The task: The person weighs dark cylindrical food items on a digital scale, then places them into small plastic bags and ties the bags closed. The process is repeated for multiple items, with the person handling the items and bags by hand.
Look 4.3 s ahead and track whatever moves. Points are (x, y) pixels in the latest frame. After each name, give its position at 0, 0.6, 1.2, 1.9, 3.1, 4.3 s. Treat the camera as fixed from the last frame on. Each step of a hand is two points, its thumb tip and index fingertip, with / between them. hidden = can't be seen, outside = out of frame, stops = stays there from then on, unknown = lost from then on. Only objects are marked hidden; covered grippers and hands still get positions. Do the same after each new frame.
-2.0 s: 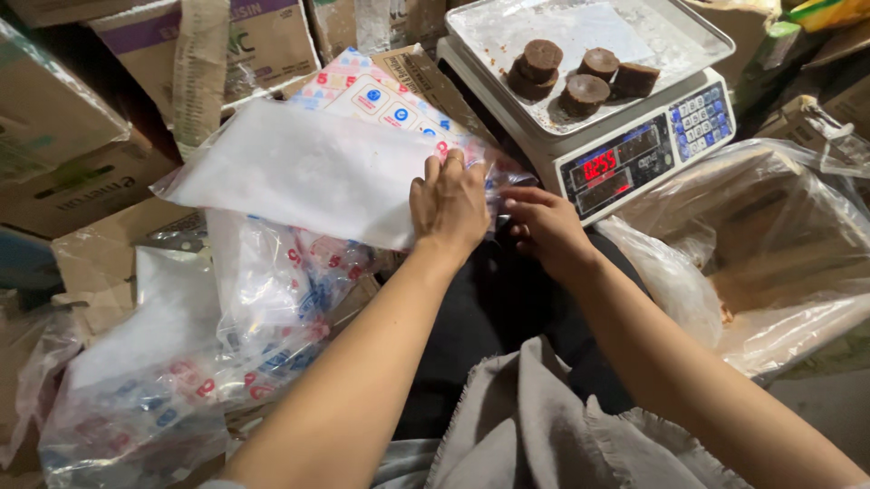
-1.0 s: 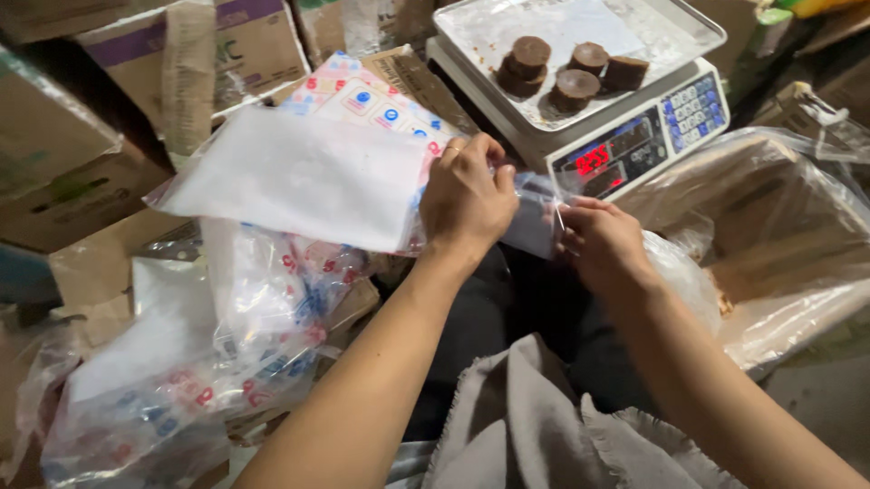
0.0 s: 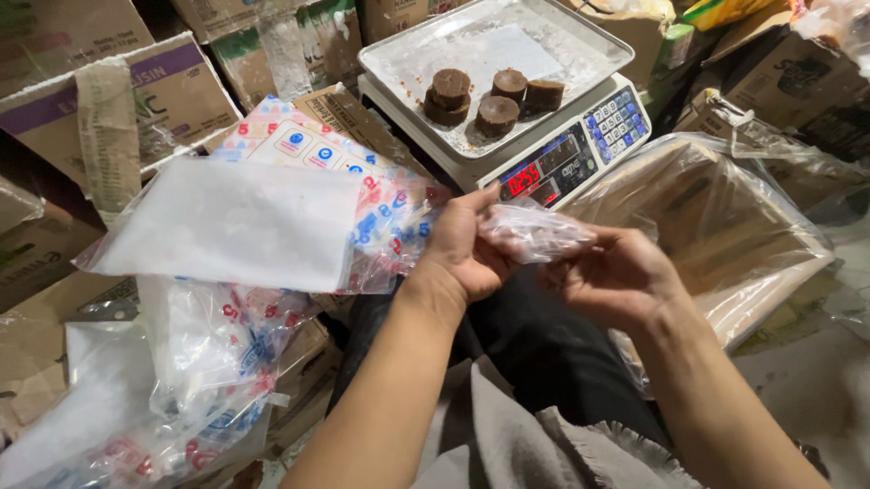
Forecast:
small clear plastic bag: (533, 234) (528, 203) (401, 175) (382, 160) (387, 159) (381, 153)
dark brown cylindrical food piece: (450, 86) (450, 86) (450, 86) (447, 55) (373, 106) hidden
dark brown cylindrical food piece: (446, 109) (446, 109) (446, 109) (435, 81) (397, 133) hidden
dark brown cylindrical food piece: (496, 115) (496, 115) hidden hidden hidden (371, 80)
left hand: (498, 186)/(503, 204) (503, 203)/(515, 202) (366, 153)/(379, 141) (358, 127)/(370, 111) (375, 119)/(379, 95) (353, 105)/(368, 80)
right hand: (575, 223)/(549, 211) (526, 237)/(527, 196) (448, 111)/(465, 62) (426, 80)/(464, 35) (406, 113)/(395, 64) (380, 111)/(391, 43)

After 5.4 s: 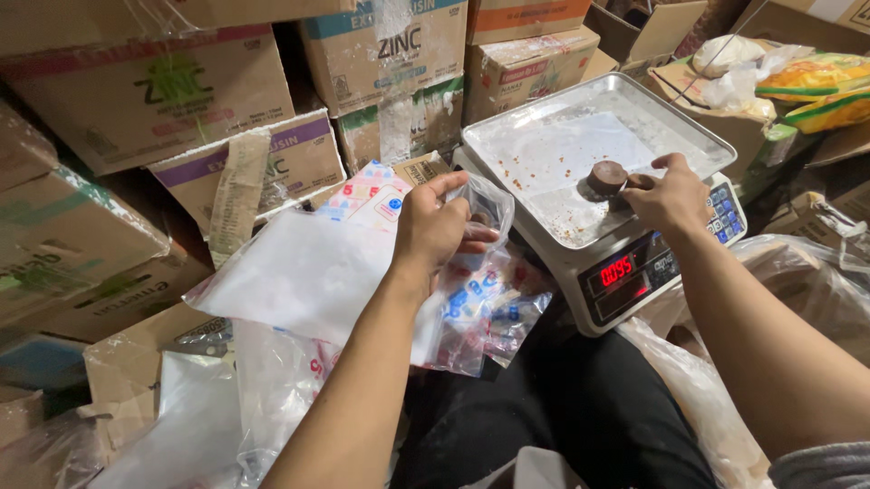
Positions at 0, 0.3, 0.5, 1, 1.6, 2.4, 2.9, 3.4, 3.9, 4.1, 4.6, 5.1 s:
small clear plastic bag: (483, 238) (483, 234) (480, 231) (482, 233) (474, 245) (483, 195) (487, 214) (493, 224) (486, 214) (499, 237) (496, 207) (503, 222)
dark brown cylindrical food piece: (606, 179) (606, 179) (606, 179) (576, 164) (462, 216) hidden hidden hidden hidden hidden hidden hidden
dark brown cut food piece: (639, 186) (640, 152) (614, 157) (590, 141) (466, 200) hidden hidden hidden hidden hidden hidden hidden
left hand: (460, 206)/(466, 176) (457, 204)/(464, 175) (456, 204)/(462, 175) (457, 208)/(462, 174) (444, 218)/(467, 181) (464, 136)/(493, 115) (482, 192)/(450, 159) (482, 187)/(478, 190) (470, 190)/(462, 188) (479, 226)/(479, 224) (462, 156)/(470, 173) (490, 166)/(481, 171)
right hand: (624, 197)/(664, 166) (624, 160)/(661, 132) (595, 170)/(627, 138) (567, 161)/(598, 126) (498, 186)/(506, 171) (548, 130)/(539, 115) (542, 166)/(537, 148) (528, 174)/(526, 167) (546, 164)/(546, 166) (524, 197)/(528, 192) (544, 127)/(548, 132) (541, 163)/(542, 135)

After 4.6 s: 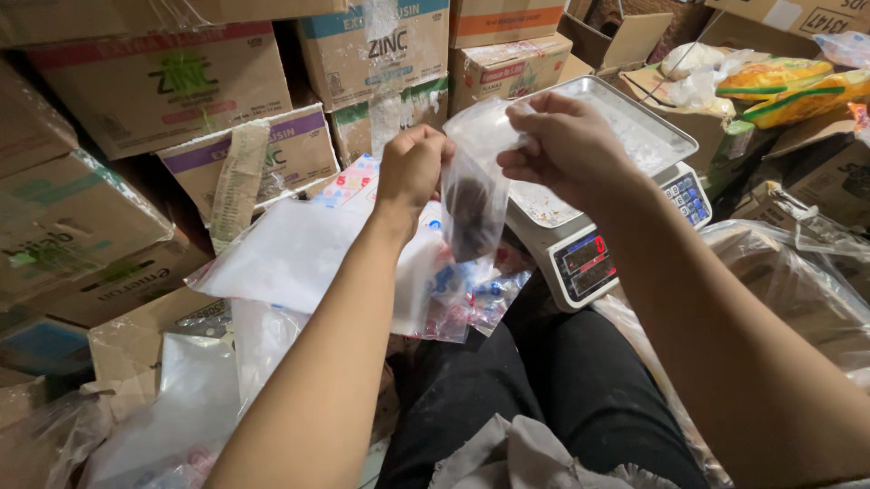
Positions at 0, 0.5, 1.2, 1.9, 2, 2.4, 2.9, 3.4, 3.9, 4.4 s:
small clear plastic bag: (476, 183) (482, 196) (469, 209) (509, 167) (514, 176) (501, 246) (510, 201) (691, 83) (533, 162) (491, 190)
left hand: (445, 137)/(452, 153) (470, 146)/(462, 151) (471, 110)/(464, 111) (543, 106)/(540, 141) (537, 108)/(529, 141) (542, 176)/(543, 200) (513, 185)/(515, 173) outside (481, 115)/(468, 127) (504, 116)/(489, 118)
right hand: (515, 108)/(520, 114) (514, 140)/(515, 116) (455, 168)/(483, 157) outside/(558, 12) outside/(573, 1) (526, 199)/(549, 142) (585, 179)/(563, 180) (598, 77)/(612, 87) (476, 155)/(476, 163) (505, 133)/(504, 137)

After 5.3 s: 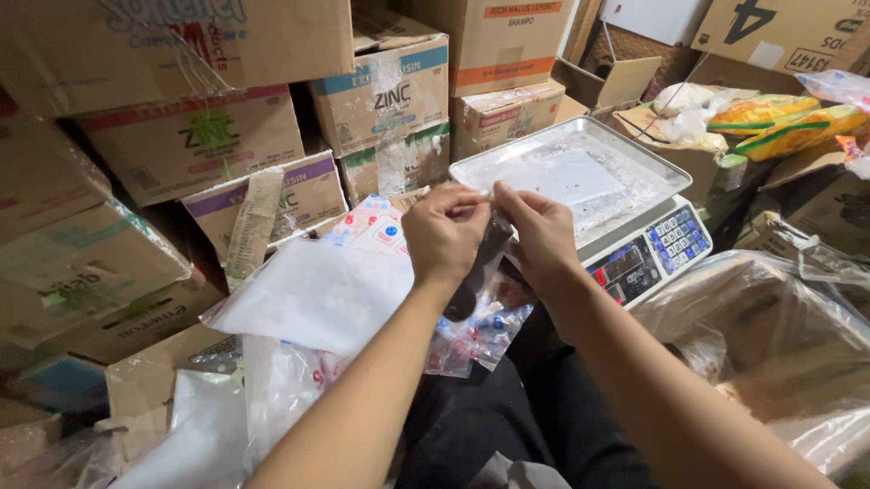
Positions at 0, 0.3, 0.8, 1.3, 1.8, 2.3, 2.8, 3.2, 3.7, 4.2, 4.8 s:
small clear plastic bag: (478, 265) (487, 285) (457, 286) (464, 301) (464, 297) (464, 292) (468, 298) (468, 299) (479, 299) (478, 304) (495, 274)
left hand: (484, 200)/(479, 196) (466, 231)/(474, 219) (445, 229)/(438, 225) (448, 236)/(427, 214) (466, 243)/(459, 236) (453, 248)/(458, 245) (460, 251)/(462, 254) (461, 235)/(456, 238) (466, 256)/(462, 225) (474, 252)/(477, 244) (493, 239)/(490, 248)
right hand: (505, 190)/(492, 203) (477, 234)/(478, 225) (457, 239)/(465, 232) (471, 244)/(463, 243) (478, 247)/(468, 243) (473, 263)/(463, 235) (475, 267)/(473, 250) (470, 255)/(473, 251) (468, 242)/(486, 261) (477, 240)/(475, 244) (462, 287)/(497, 227)

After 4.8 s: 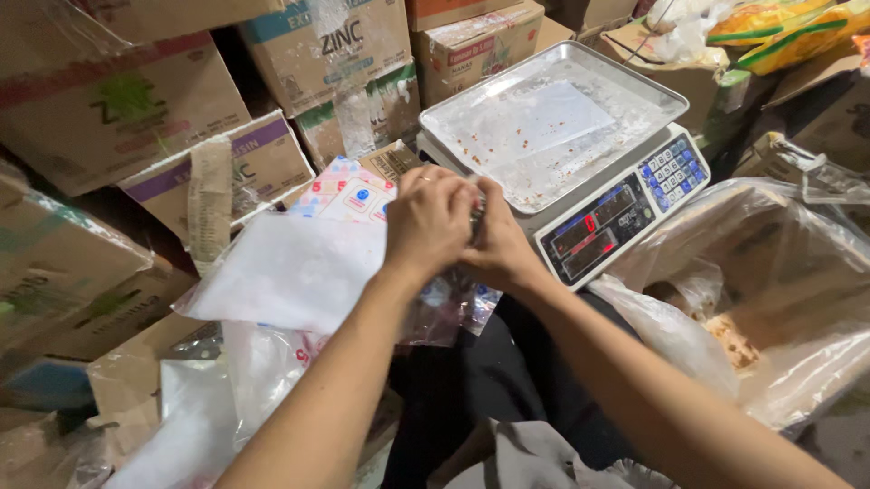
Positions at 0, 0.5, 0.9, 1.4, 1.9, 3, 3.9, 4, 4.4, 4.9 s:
small clear plastic bag: (473, 224) (650, 239) (820, 253) outside outside (867, 469) hidden hidden hidden hidden
left hand: (468, 186)/(466, 197) (646, 196)/(644, 185) (849, 265)/(845, 231) outside outside outside (574, 315)/(566, 296) (539, 306)/(524, 287) (471, 295)/(468, 283) (456, 259)/(448, 265)
right hand: (439, 242)/(472, 171) (596, 185)/(599, 170) (794, 243)/(779, 237) outside outside (820, 470)/(846, 464) (662, 293)/(663, 274) (608, 292)/(607, 277) (517, 303)/(512, 292) (484, 292)/(471, 277)

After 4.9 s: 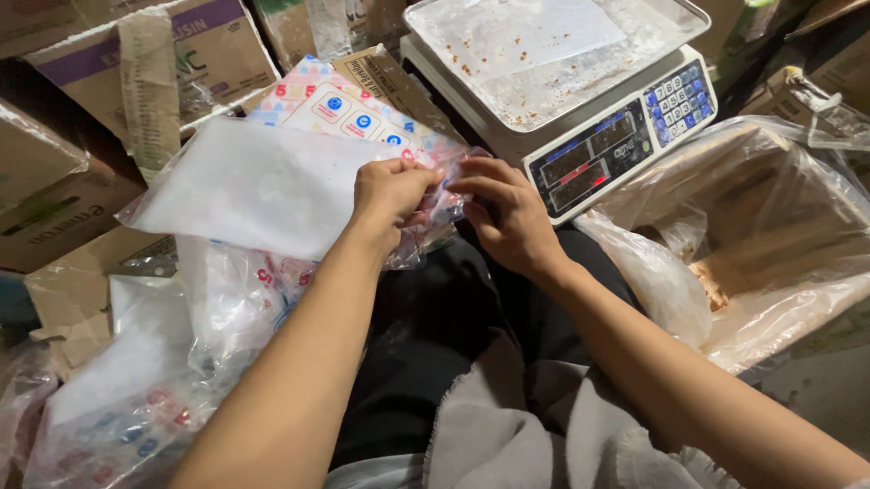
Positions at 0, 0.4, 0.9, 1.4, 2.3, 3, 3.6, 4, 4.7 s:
small clear plastic bag: hidden hidden hidden hidden (571, 192) (614, 221) (632, 245) (565, 229) (576, 204)
left hand: (441, 173)/(431, 179) (446, 163)/(432, 174) (456, 165)/(440, 174) (456, 164)/(441, 175) (594, 183)/(537, 176) (586, 161)/(620, 179) (628, 204)/(637, 199) (680, 239)/(680, 210) (647, 268)/(625, 270)
right hand: (470, 209)/(456, 190) (444, 186)/(460, 191) (463, 175)/(472, 184) (451, 177)/(465, 182) (586, 197)/(642, 172) (691, 215)/(658, 199) (643, 251)/(643, 229) (623, 296)/(611, 295) (615, 283)/(630, 264)

